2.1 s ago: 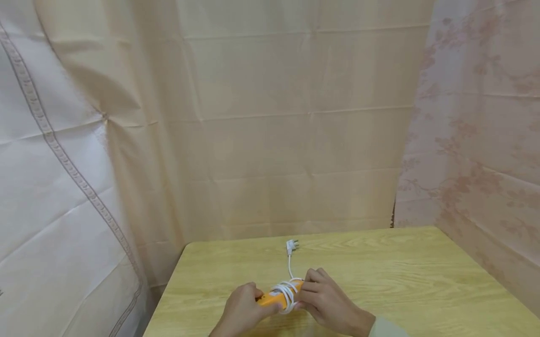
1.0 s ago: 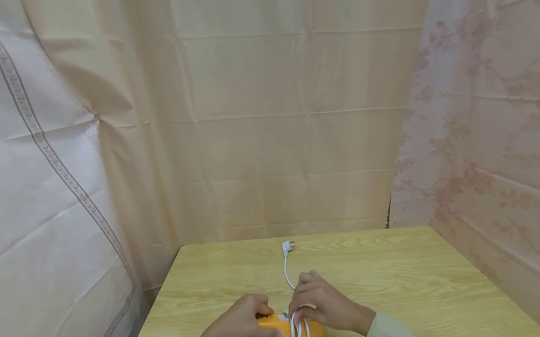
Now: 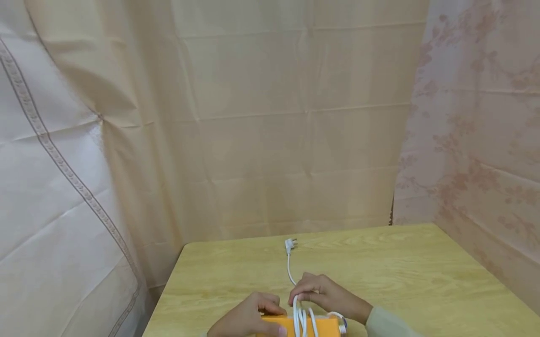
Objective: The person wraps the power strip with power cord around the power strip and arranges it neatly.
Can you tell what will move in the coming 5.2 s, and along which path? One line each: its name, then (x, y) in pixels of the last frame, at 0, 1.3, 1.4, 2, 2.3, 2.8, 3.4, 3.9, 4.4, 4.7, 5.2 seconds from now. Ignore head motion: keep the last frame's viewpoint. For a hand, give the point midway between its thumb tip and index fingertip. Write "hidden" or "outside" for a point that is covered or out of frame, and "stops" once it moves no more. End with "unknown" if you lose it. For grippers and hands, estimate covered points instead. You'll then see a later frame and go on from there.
orange power strip with white cord: (300, 326) (292, 288) (292, 287) (290, 279) (289, 279) (283, 272) (287, 274) (289, 275) (288, 276) (285, 279) (286, 286)
left hand: (288, 323) (283, 293) (283, 291) (281, 283) (281, 282) (276, 279) (283, 284) (283, 287) (280, 288) (277, 290) (276, 299)

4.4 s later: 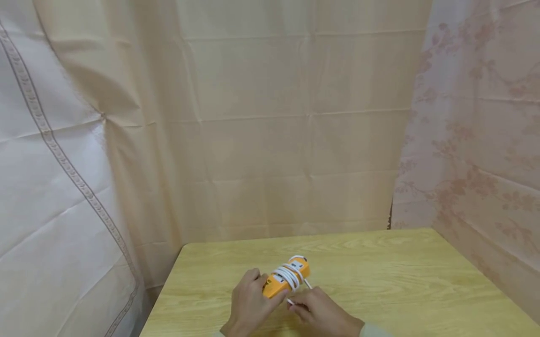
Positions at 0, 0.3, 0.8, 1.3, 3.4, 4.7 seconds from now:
orange power strip with white cord: (287, 278) (284, 281) (285, 287) (285, 302) (294, 290) (282, 271)
left hand: (279, 290) (276, 291) (275, 300) (278, 315) (285, 290) (278, 280)
right hand: (290, 311) (297, 312) (296, 310) (298, 315) (299, 290) (296, 306)

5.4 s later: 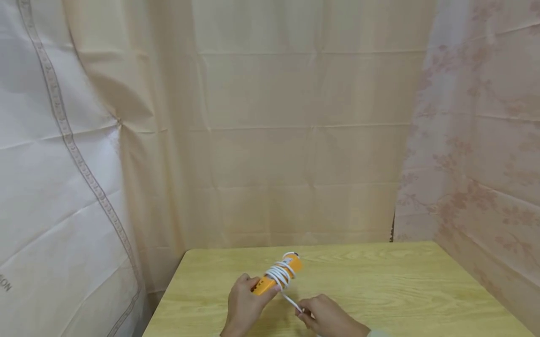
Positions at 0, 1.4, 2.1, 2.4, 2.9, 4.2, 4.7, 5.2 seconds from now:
orange power strip with white cord: (278, 276) (287, 295) (293, 321) (299, 326) (298, 332) (293, 317) (294, 309) (293, 306)
left hand: (273, 286) (280, 307) (286, 325) (285, 325) outside (288, 312) (290, 309) (284, 314)
right hand: (297, 318) (306, 311) (300, 310) (298, 311) (295, 321) (295, 313) (296, 308) (295, 305)

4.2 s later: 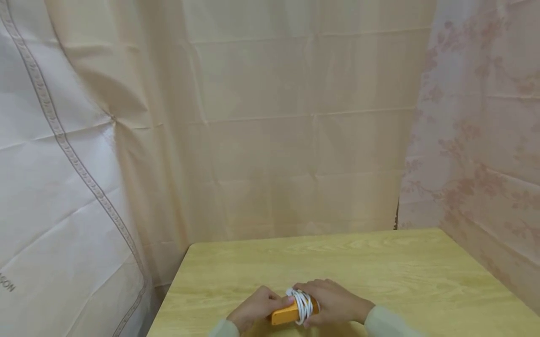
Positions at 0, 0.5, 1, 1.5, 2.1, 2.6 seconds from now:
orange power strip with white cord: (296, 309) (298, 301) (296, 298) (294, 295) (293, 293) (293, 289)
left hand: (291, 305) (293, 302) (287, 306) (286, 296) (282, 290) (279, 286)
right hand: (298, 305) (300, 300) (298, 297) (296, 291) (297, 285) (299, 282)

